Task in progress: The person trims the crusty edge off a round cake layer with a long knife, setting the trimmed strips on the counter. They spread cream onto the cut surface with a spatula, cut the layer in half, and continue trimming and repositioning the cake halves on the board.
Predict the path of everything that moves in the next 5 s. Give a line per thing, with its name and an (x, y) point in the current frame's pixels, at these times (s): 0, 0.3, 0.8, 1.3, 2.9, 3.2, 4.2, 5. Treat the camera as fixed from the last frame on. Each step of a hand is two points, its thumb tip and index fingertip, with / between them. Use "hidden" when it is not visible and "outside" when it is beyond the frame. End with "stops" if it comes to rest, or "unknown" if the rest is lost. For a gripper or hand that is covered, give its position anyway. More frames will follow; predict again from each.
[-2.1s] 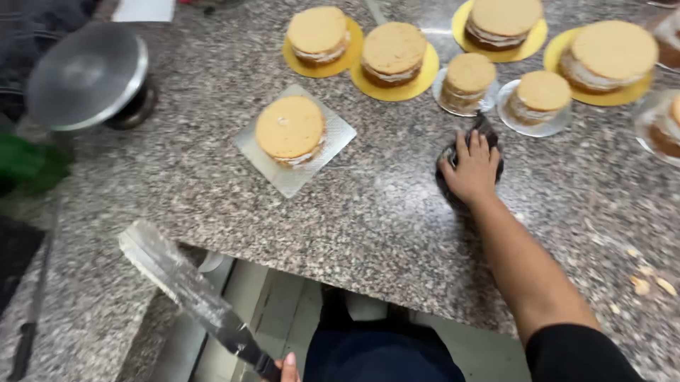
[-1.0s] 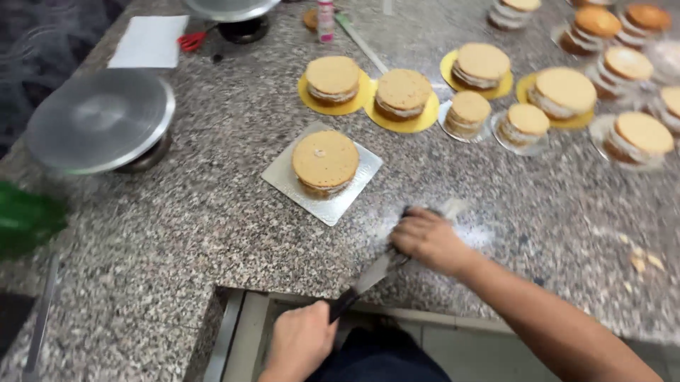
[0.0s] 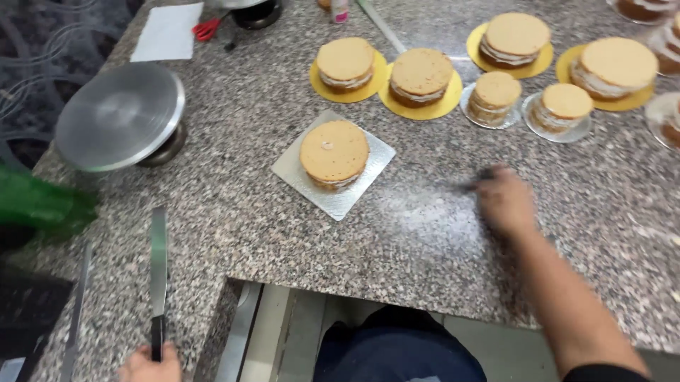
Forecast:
dark striped cloth: (491, 186) (483, 213) (598, 282) (603, 286) stops
long black-handled knife: (75, 318) (75, 318) (75, 318) (75, 318) (75, 318) (75, 318) (242, 270) (344, 225)
round layered sponge cake: (335, 154) (335, 154) (337, 162) (408, 188) (414, 232) stops
square silver cake board: (334, 164) (334, 164) (339, 173) (408, 198) (400, 263) (400, 263) (404, 243) (408, 240)
left hand: (174, 346)/(157, 355) (206, 283)/(192, 276) (297, 181)/(284, 162) (361, 253)/(362, 244) outside outside (273, 356)/(266, 339) (383, 351)/(379, 308)
right hand: (484, 187)/(483, 182) (471, 222)/(468, 219) (583, 310)/(592, 284) (535, 276)/(538, 260) unknown

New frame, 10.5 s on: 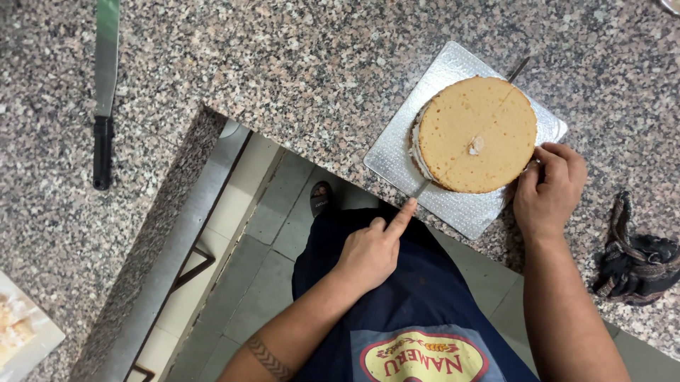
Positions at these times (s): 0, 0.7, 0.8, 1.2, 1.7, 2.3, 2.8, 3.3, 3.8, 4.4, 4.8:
long black-handled knife: (429, 183) (420, 181) (418, 188) (322, 275) (325, 236) (315, 215) (327, 187) (379, 177) (412, 159) (425, 150) (414, 159)
round layered sponge cake: (475, 135) (475, 135) (475, 135) (475, 135) (480, 137) (485, 125) (479, 128) (469, 126) (484, 141) (496, 147) (496, 147)
square silver cake board: (463, 141) (463, 141) (463, 141) (463, 141) (466, 148) (473, 141) (473, 144) (465, 140) (483, 154) stops
left hand: (396, 240)/(413, 200) (385, 241)/(400, 204) (380, 251)/(394, 216) (273, 343)/(283, 315) (273, 315)/(273, 286) (302, 279)/(296, 250) (328, 255)/(315, 226) (354, 247)/(353, 212) (366, 247)/(373, 206) (363, 255)/(374, 212) (351, 264)/(365, 220)
right hand: (536, 165)/(537, 157) (520, 169)/(531, 147) (521, 168)/(534, 144) (514, 175)/(535, 152) (512, 187)/(532, 165) (512, 191)/(526, 171) (510, 199)/(523, 177) (502, 201)/(526, 175) (482, 158)/(484, 123) (456, 142)/(455, 112) (458, 139)/(455, 111)

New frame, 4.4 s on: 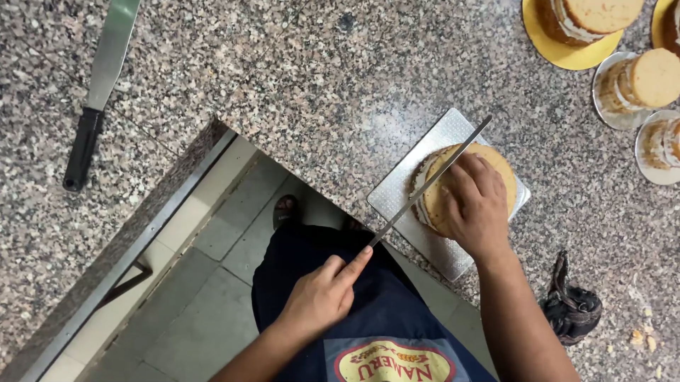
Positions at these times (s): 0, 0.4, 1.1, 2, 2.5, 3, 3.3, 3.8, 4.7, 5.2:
long black-handled knife: (419, 194) (409, 201) (408, 204) (403, 207) (394, 209) (386, 219) (385, 223) stops
left hand: (347, 287)/(367, 248) (335, 296)/(357, 255) (336, 298)/(356, 257) (333, 298)/(354, 258) (332, 293)/(353, 254) (333, 297)/(352, 258) stops
right hand: (446, 192)/(451, 167) (446, 189)/(450, 165) (446, 190)/(451, 166) (448, 191)/(450, 165) (447, 190)/(448, 167) (423, 160)/(407, 146) (418, 146)/(416, 138) (416, 172)/(429, 147) (418, 158)/(412, 144) (431, 161)/(412, 157)

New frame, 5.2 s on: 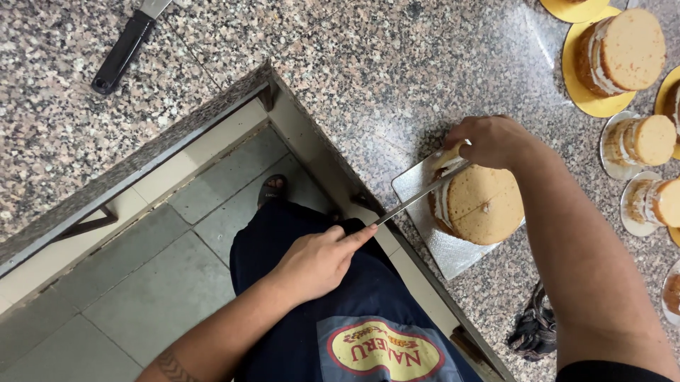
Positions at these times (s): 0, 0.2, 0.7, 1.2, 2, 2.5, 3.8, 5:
long black-handled knife: (415, 197) (414, 195) (416, 195) (418, 195) (414, 192) (414, 187) (399, 126) (396, 146)
thin cake strip with cream: (449, 157) (447, 156) (447, 158) (448, 157) (445, 159) (446, 158) (417, 94) (419, 93)
left hand: (348, 255)/(375, 224) (353, 249)/(378, 218) (354, 252)/(380, 220) (357, 252)/(383, 220) (358, 246)/(382, 215) (356, 242)/(380, 212) (339, 192)/(357, 163) (326, 196)/(351, 170)
right hand: (464, 150)/(445, 144) (460, 151)/(448, 150) (461, 148)/(447, 148) (457, 146)/(446, 148) (457, 145)/(446, 146) (456, 142)/(446, 139) (505, 113)/(499, 97) (497, 135)/(491, 100)

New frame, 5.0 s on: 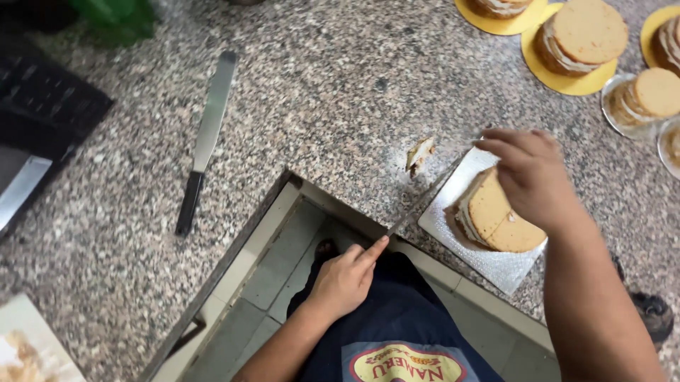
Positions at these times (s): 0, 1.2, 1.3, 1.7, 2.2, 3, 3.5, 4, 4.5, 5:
long black-handled knife: (416, 204) (547, 249) (550, 249) (547, 251) (546, 251) (551, 248) (557, 242) (552, 245) (540, 252) (531, 261)
left hand: (374, 265)/(386, 237) (493, 331)/(505, 302) (494, 334)/(507, 305) (492, 334)/(505, 304) (492, 335)/(503, 306) (499, 332)/(509, 302) (507, 328)/(517, 297) (504, 329)/(513, 298) (495, 341)/(505, 311) (490, 346)/(498, 316)
right hand: (499, 168)/(478, 144) (553, 262)/(563, 247) (534, 261)/(552, 242) (536, 260)/(553, 241) (537, 260)/(552, 241) (533, 258)/(549, 237) stops

